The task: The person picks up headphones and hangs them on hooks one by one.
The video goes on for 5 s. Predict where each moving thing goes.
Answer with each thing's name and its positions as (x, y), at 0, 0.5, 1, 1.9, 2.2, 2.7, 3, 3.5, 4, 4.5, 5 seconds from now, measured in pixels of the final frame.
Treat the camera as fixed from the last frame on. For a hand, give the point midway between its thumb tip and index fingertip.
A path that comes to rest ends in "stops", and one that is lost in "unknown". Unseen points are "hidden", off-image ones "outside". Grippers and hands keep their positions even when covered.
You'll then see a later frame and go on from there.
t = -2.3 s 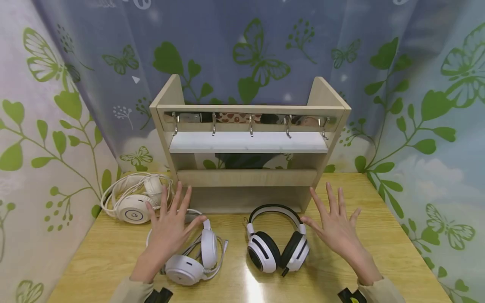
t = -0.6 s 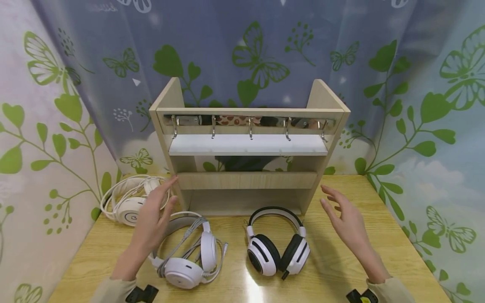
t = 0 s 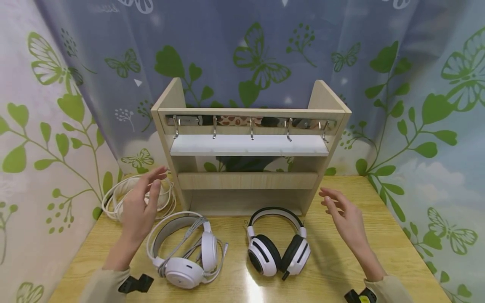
left hand: (166, 173) (161, 164) (157, 150) (162, 122) (175, 119) (180, 118) stops
right hand: (319, 191) (316, 193) (313, 195) (304, 201) (303, 202) (301, 203) (298, 204) (294, 210) (292, 212) (288, 214) (287, 213)

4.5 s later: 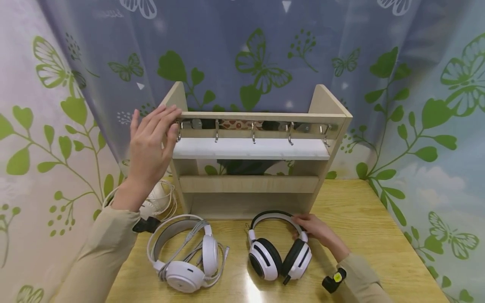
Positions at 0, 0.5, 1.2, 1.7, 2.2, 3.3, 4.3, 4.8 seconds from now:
white headphones with black pads: (280, 248) (281, 249) (281, 252) (282, 254) (283, 249) (287, 238) (290, 235) (293, 234)
right hand: (289, 217) (288, 217) (288, 214) (290, 213) (296, 208) (303, 201) (307, 200) (311, 199)

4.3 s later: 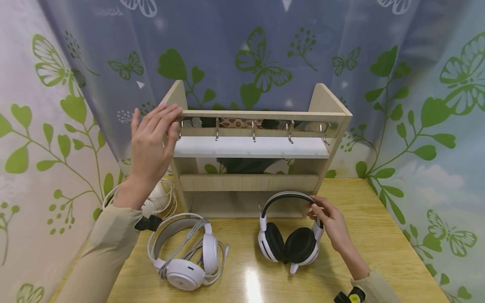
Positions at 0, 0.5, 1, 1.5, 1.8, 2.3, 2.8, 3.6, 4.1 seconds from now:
white headphones with black pads: (289, 233) (293, 232) (298, 229) (303, 224) (305, 221) (307, 219) (310, 216) (316, 210) (320, 208)
right hand: (307, 198) (310, 198) (315, 195) (322, 190) (324, 188) (327, 186) (331, 181) (338, 175) (342, 172)

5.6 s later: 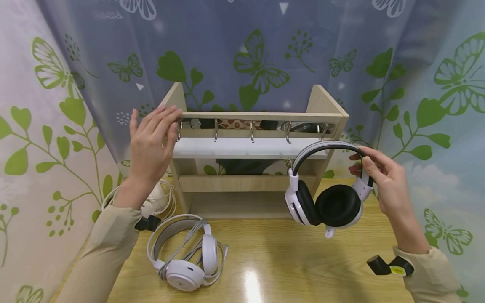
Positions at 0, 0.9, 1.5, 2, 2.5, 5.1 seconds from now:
white headphones with black pads: (327, 189) (325, 185) (324, 182) (325, 180) (322, 178) (321, 179)
right hand: (352, 153) (348, 151) (347, 150) (346, 149) (346, 149) (359, 132)

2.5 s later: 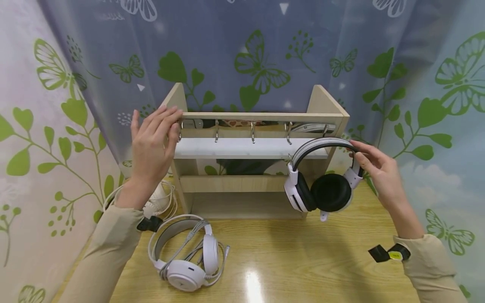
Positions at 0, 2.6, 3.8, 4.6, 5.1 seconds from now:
right hand: (347, 149) (360, 132) (327, 125) stops

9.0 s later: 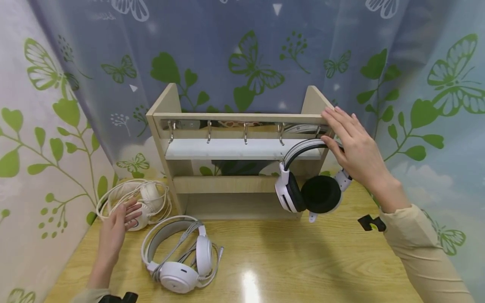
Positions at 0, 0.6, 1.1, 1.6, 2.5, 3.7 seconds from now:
left hand: (137, 199) (140, 209) (145, 217) (147, 225) (151, 234) (153, 238)

